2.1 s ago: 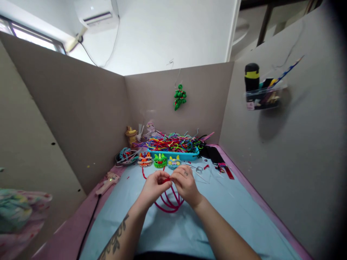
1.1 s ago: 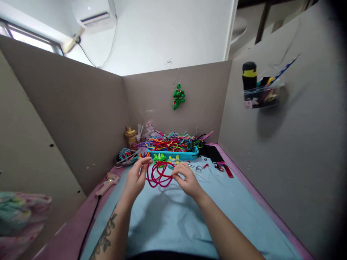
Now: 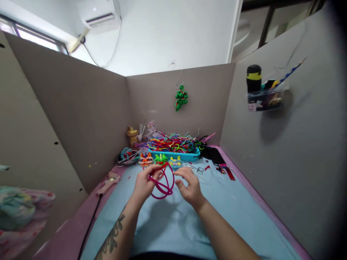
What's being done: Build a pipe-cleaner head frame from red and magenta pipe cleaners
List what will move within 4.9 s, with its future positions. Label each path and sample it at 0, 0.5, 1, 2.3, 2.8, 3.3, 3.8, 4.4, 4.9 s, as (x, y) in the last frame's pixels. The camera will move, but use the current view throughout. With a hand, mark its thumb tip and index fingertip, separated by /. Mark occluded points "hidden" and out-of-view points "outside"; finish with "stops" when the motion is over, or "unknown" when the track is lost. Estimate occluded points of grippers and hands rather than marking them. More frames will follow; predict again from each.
red and magenta pipe-cleaner frame: (162, 181) (165, 180) (164, 184) (165, 178) (168, 184) (169, 183) (168, 184) (167, 182) (163, 185)
left hand: (161, 172)/(162, 168) (162, 172)/(161, 163) (162, 169)/(159, 171) (161, 172)/(162, 173) (168, 176)/(169, 174) (170, 176)/(168, 170) (169, 178)/(168, 170) (167, 177)/(165, 167) (153, 172)/(159, 166)
right hand: (175, 180)/(173, 174) (175, 174)/(172, 176) (173, 177)/(169, 178) (175, 174)/(174, 174) (171, 179)/(174, 179) (172, 178)/(172, 174) (172, 181)/(168, 177) (173, 181)/(170, 184) (175, 183)/(176, 184)

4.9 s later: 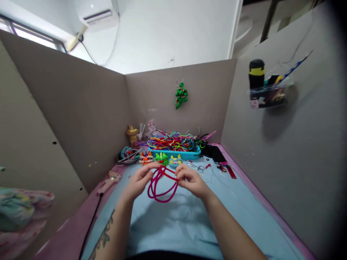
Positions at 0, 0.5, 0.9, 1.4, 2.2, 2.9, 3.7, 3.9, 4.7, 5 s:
red and magenta pipe-cleaner frame: (163, 184) (167, 187) (170, 183) (171, 185) (167, 183) (154, 182) (159, 178) (160, 177) (167, 174) (163, 173)
left hand: (154, 171)/(159, 165) (165, 176)/(166, 175) (165, 173)/(164, 167) (166, 173)/(165, 168) (163, 174)/(164, 170) (146, 179)/(145, 169) (150, 176)/(149, 172) (152, 177)/(150, 168) (171, 176)/(166, 162) (168, 176)/(166, 165)
right hand: (176, 181)/(177, 183) (178, 175)/(176, 174) (175, 174)/(177, 180) (172, 178)/(172, 182) (174, 181)/(174, 184) (171, 184)/(163, 174) (176, 180)/(175, 173) (178, 174)/(178, 168) (172, 177)/(173, 183) (175, 178)/(170, 174)

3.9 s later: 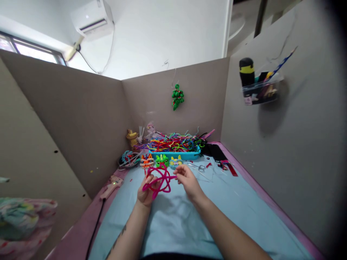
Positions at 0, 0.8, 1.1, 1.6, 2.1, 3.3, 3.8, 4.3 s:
red and magenta pipe-cleaner frame: (159, 180) (166, 176) (163, 175) (169, 181) (167, 176) (169, 177) (164, 168) (162, 176)
left hand: (151, 180)/(150, 172) (170, 178)/(165, 165) (168, 178)/(165, 167) (165, 182)/(168, 171) (165, 181)/(168, 181) (169, 180)/(169, 180) (156, 173)/(152, 167) (159, 176)/(157, 173)
right hand: (177, 176)/(178, 170) (172, 179)/(172, 185) (174, 180)/(170, 177) (173, 184)/(165, 182) (172, 180)/(168, 182) (175, 177)/(172, 179) (191, 166)/(192, 157) (171, 175)/(170, 168)

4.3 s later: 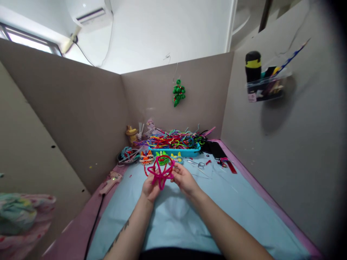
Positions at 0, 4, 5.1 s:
red and magenta pipe-cleaner frame: (162, 172) (162, 175) (166, 166)
left hand: (158, 172)/(157, 169) (164, 173)/(164, 173) (164, 171)/(165, 171)

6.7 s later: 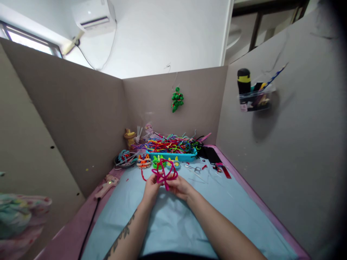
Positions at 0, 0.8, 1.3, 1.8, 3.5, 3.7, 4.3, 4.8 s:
red and magenta pipe-cleaner frame: (165, 173) (168, 173) (166, 172) (165, 170) (169, 173) (168, 172) (166, 166) (165, 169)
left hand: (166, 179)/(163, 174) (166, 179)/(162, 177) (163, 176)/(161, 175) (156, 172)/(158, 170) (167, 179)/(164, 178) (165, 177)/(163, 177) (161, 174)/(160, 171) (161, 176)/(160, 173)
right hand: (166, 182)/(165, 179) (164, 180)/(165, 182) (167, 178)/(168, 179) (167, 174)/(169, 177) (167, 181)/(168, 178) (166, 180)/(168, 177) unknown

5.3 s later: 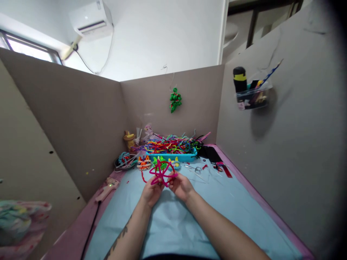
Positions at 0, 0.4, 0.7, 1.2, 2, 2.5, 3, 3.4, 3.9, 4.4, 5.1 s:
red and magenta pipe-cleaner frame: (163, 173) (164, 174) (163, 179) (168, 180) (167, 197) (164, 179) (171, 192) (169, 191) (169, 194) (167, 189) (165, 174)
left hand: (161, 180)/(159, 177) (156, 174)/(157, 174) (154, 173)/(158, 175) (159, 178)/(161, 177) (162, 178)/(163, 183) (162, 174)/(163, 175) (167, 178)/(170, 178) (171, 183)/(168, 180) (172, 183)/(169, 183) (169, 182)/(169, 183) (169, 180)/(170, 184)
right hand: (171, 173)/(172, 174) (173, 171)/(174, 174) (172, 173)/(173, 176) (173, 172)/(175, 176) (171, 176)/(175, 182) (177, 173)/(174, 169) (174, 178)/(170, 177) (173, 179)/(169, 180) (173, 181)/(167, 181) (173, 179)/(170, 180) (174, 179)/(172, 183)

